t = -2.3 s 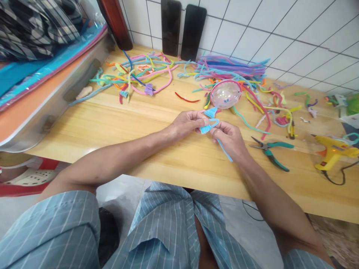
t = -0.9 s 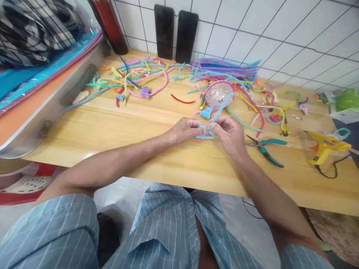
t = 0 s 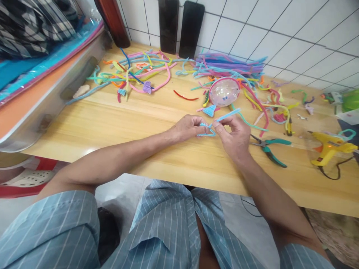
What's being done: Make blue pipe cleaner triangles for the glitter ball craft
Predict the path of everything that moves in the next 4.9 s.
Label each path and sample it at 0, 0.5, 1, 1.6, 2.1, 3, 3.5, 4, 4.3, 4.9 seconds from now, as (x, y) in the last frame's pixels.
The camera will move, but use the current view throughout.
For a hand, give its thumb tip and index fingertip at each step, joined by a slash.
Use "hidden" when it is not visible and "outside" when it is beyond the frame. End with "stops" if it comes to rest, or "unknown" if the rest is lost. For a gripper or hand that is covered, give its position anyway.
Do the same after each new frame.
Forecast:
light blue pipe cleaner triangle: (208, 130) (203, 121) (206, 121) (205, 121) (208, 117) (209, 121) (212, 123) (207, 125) stops
left hand: (211, 130)/(206, 131) (211, 118)/(206, 120) (214, 112)/(210, 116) (209, 114)/(209, 116) (216, 121)/(213, 118) (217, 124)/(211, 123) (218, 120)/(208, 126) (215, 115)/(202, 125) (215, 114)/(201, 124) (216, 118)/(205, 127)
right hand: (214, 122)/(216, 127) (209, 128)/(206, 128) (209, 128)/(207, 124) (214, 126)/(210, 124) (207, 121)/(215, 128) (206, 123)/(214, 124) (206, 123)/(212, 127) (206, 125)/(212, 130) (209, 121)/(213, 130) (207, 126)/(215, 130)

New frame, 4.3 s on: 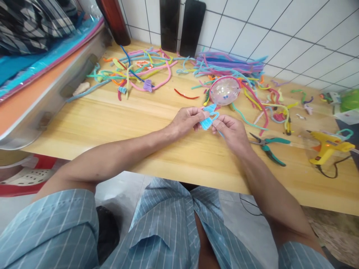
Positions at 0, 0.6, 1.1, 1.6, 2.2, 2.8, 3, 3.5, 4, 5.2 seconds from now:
left hand: (216, 112)/(202, 122) (217, 117)/(206, 126) (215, 117)/(206, 126) (214, 115)/(203, 125) (214, 132)/(218, 119) (206, 122)/(213, 119) (203, 121)/(210, 118) (212, 117)/(206, 119) (216, 120)/(208, 120) (211, 115)/(203, 119)
right hand: (210, 120)/(214, 129) (208, 125)/(216, 128) (208, 126)/(215, 129) (208, 124)/(212, 128) (212, 124)/(214, 127) (206, 124)/(210, 126) stops

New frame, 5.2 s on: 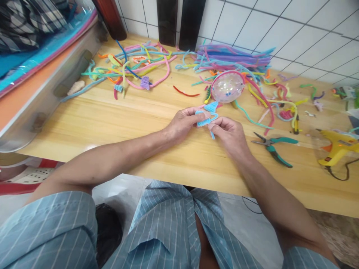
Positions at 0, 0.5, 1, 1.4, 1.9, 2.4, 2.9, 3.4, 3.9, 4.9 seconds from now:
left hand: (212, 114)/(203, 119) (216, 121)/(209, 119) (216, 118)/(207, 121) (216, 121)/(206, 123) (216, 120)/(206, 123) (213, 117)/(207, 113) (213, 117)/(207, 115) (210, 112)/(205, 117) (209, 113)/(203, 119) (213, 114)/(207, 121)
right hand: (206, 124)/(210, 130) (206, 122)/(213, 128) (207, 121)/(213, 127) (212, 122)/(214, 123) (209, 126)/(212, 125) (208, 124)/(211, 129) (207, 124)/(209, 129) (205, 125)/(209, 130) (209, 126)/(212, 130) (206, 121)/(212, 128)

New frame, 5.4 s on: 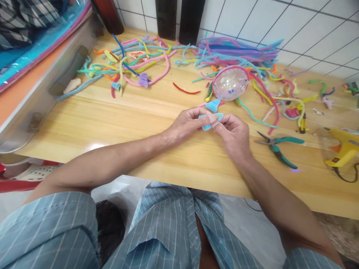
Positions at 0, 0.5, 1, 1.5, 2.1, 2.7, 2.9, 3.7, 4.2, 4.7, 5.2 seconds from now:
light blue pipe cleaner triangle: (209, 123) (209, 123) (209, 124) (210, 118) (211, 123) (210, 122) (209, 123) (209, 123) (207, 123) (203, 113) (206, 118)
left hand: (218, 115)/(210, 122) (216, 113)/(208, 121) (215, 112)/(212, 120) (221, 123)/(214, 122) (221, 126)/(214, 126) (210, 132)/(209, 130) (212, 135)/(210, 132) (218, 126)/(210, 126) (210, 126)/(208, 127) (212, 114)/(204, 117) (216, 112)/(209, 113)
right hand: (208, 121)/(215, 127) (213, 118)/(215, 125) (211, 124)/(217, 124) (214, 118)/(217, 118) (218, 115)/(220, 116) (213, 118)/(217, 119) (211, 121)/(216, 124) (214, 118)/(215, 122) (217, 119)/(217, 119) (208, 129)/(205, 124) (211, 127)/(205, 123)

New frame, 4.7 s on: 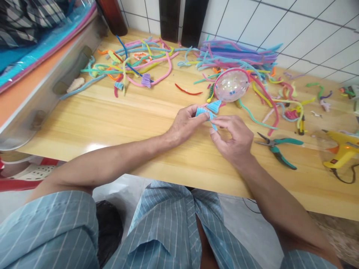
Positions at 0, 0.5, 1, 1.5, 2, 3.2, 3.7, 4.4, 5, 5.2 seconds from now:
light blue pipe cleaner triangle: (205, 114) (207, 118) (207, 121) (208, 122) (211, 122) (209, 126) (211, 119) (211, 124) stops
left hand: (214, 114)/(206, 117) (218, 112)/(211, 114) (213, 111)/(208, 116) (214, 113)/(209, 117) (219, 115)/(210, 121) (216, 120)/(210, 121) (224, 127)/(213, 126) (218, 131)/(212, 130) stops
right hand: (209, 129)/(206, 125) (212, 127)/(207, 123) (215, 124)/(209, 123) (210, 121)/(214, 126) (211, 120)/(217, 126) (212, 126)/(214, 123) (214, 120)/(217, 120) (217, 116)/(218, 118) stops

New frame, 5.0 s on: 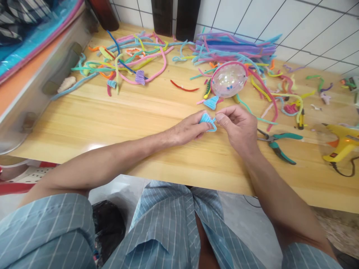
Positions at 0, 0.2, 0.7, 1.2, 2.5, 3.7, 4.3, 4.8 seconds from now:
light blue pipe cleaner triangle: (208, 120) (208, 120) (206, 122) (203, 114) (204, 116) (207, 114) (206, 120) (207, 126)
left hand: (214, 126)/(207, 127) (215, 126)/(207, 128) (215, 124)/(208, 126) (212, 114)/(207, 115) (213, 108)/(205, 114) (220, 118)/(209, 118) (216, 110)/(206, 117) (219, 115)/(208, 122)
right hand: (213, 113)/(216, 116) (214, 113)/(216, 116) (212, 116)/(213, 120) (209, 120)/(207, 121) (206, 118)/(211, 120) (208, 116)/(214, 120) (210, 119)/(215, 114) (207, 122)/(212, 116)

